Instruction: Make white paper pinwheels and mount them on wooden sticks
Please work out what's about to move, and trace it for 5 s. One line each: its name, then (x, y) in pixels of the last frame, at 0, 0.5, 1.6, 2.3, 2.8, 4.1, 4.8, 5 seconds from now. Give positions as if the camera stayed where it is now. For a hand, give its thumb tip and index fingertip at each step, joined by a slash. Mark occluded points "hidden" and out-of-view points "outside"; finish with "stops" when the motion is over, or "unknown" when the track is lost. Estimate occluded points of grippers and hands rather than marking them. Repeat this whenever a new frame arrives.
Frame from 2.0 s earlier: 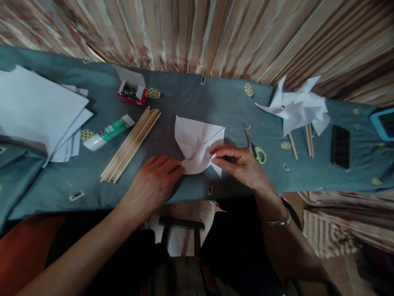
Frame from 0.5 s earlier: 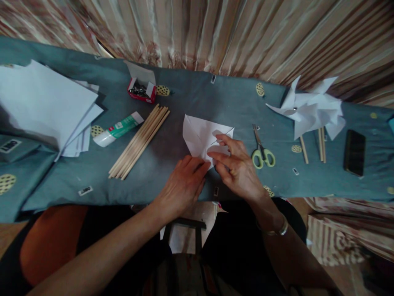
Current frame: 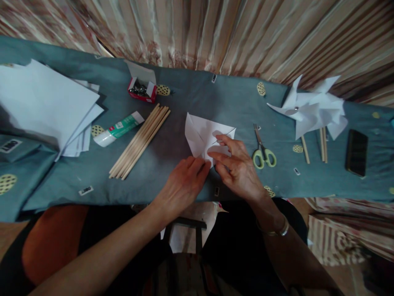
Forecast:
white paper pinwheel, partly folded: (207, 146) (208, 146) (207, 145) (207, 145) (207, 145) (205, 152) stops
left hand: (204, 173)/(209, 166) (205, 172)/(211, 165) (203, 171)/(209, 165) (202, 172)/(207, 164) (200, 172)/(208, 163) (182, 136)/(189, 127) (182, 132)/(190, 121) (179, 130)/(187, 118)
right hand: (217, 160)/(204, 157) (218, 161)/(204, 156) (215, 161)/(201, 150) (214, 160)/(202, 148) (214, 161)/(201, 151) (211, 161)/(201, 151) (212, 165)/(200, 149) (214, 167)/(206, 145)

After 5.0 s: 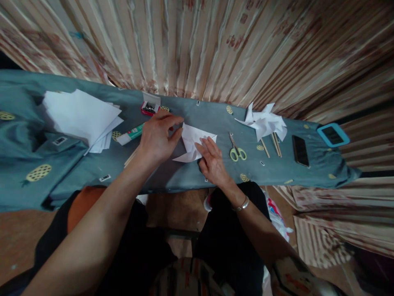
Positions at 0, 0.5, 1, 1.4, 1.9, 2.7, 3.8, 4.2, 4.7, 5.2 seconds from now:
white paper pinwheel, partly folded: (196, 146) (198, 146) (196, 152) (194, 156) (194, 157) (199, 157) (198, 156) (195, 156) stops
left hand: (179, 128)/(184, 123) (180, 134)/(185, 129) (182, 140)/(187, 136) (198, 184)/(199, 180) (188, 182)/(191, 181) (185, 175)/(187, 177) (188, 176)/(189, 176) (193, 175)/(200, 171) (191, 175)/(198, 169) (191, 175)/(197, 168)
right hand: (203, 161)/(196, 145) (210, 138)/(209, 125) (211, 147)/(209, 141) (212, 156)/(212, 147) (214, 158)/(213, 151) (210, 159)/(205, 158) (205, 165)/(205, 167) (200, 159)/(198, 162) (203, 158)/(197, 157) (202, 161)/(191, 158)

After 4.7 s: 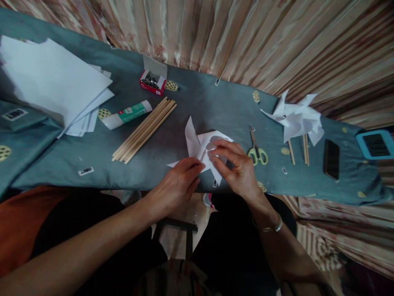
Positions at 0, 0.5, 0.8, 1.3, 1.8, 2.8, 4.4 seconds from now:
right hand: (215, 158)/(208, 155) (213, 161)/(199, 156) (212, 161)/(199, 156) (211, 160)/(199, 155) (211, 160)/(197, 153) (206, 161)/(195, 153) (225, 150)/(212, 141)

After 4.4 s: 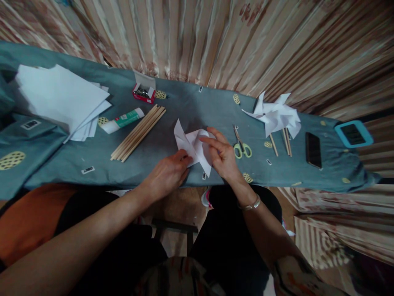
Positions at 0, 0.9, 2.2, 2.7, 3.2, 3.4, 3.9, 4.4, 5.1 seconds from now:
left hand: (186, 169)/(190, 166) (177, 147)/(183, 146) (189, 172)/(190, 174) (191, 174)/(202, 167) (193, 175)/(202, 166) (192, 175)/(201, 166) (192, 174)/(200, 167) stops
right hand: (210, 146)/(199, 139) (214, 155)/(212, 144) (212, 159)/(209, 156) (200, 154)/(197, 153) (200, 153)/(196, 148) (200, 154)/(194, 149) (199, 155)/(191, 153) (199, 157)/(188, 153) (199, 156)/(188, 149)

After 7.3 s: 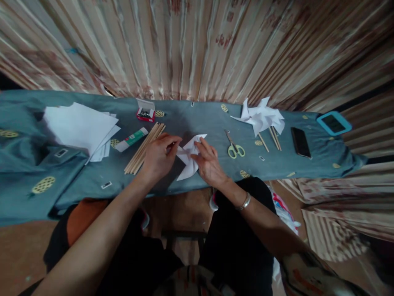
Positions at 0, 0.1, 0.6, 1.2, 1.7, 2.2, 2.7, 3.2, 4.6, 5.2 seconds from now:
left hand: (176, 143)/(182, 143) (174, 144)/(181, 143) (186, 159)/(191, 158) (187, 160)/(191, 160) (185, 155)/(189, 155) (186, 159)/(191, 158) (188, 159)/(191, 160) (189, 159)/(191, 162) (180, 149)/(183, 145) (178, 145)/(179, 143)
right hand: (196, 160)/(189, 160) (197, 160)/(189, 159) (198, 160)/(190, 156) (198, 160)/(188, 153) (195, 161)/(186, 156) (195, 160)/(188, 156) (196, 160)/(188, 157) (195, 161)/(187, 156) (195, 160)/(187, 157) (204, 157)/(193, 154)

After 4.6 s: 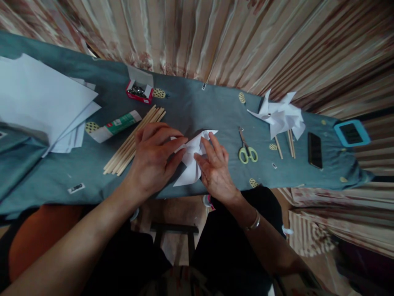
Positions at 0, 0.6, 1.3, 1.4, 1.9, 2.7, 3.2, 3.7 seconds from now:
white paper pinwheel, partly folded: (194, 155) (195, 155) (194, 155) (194, 155) (194, 153) (194, 153) (195, 152) (203, 153)
left hand: (184, 148)/(189, 143) (181, 142)/(183, 140) (181, 143)/(183, 141) (180, 144)/(183, 141) (187, 153)/(190, 152) (187, 151)/(189, 150) (191, 158)/(194, 156) (203, 186)/(201, 180)
right hand: (199, 161)/(190, 157) (211, 160)/(198, 153) (203, 161)/(191, 156) (202, 162)/(189, 155) (206, 163)/(191, 152) (207, 162)/(192, 154) (208, 161)/(196, 152) (216, 165)/(205, 157)

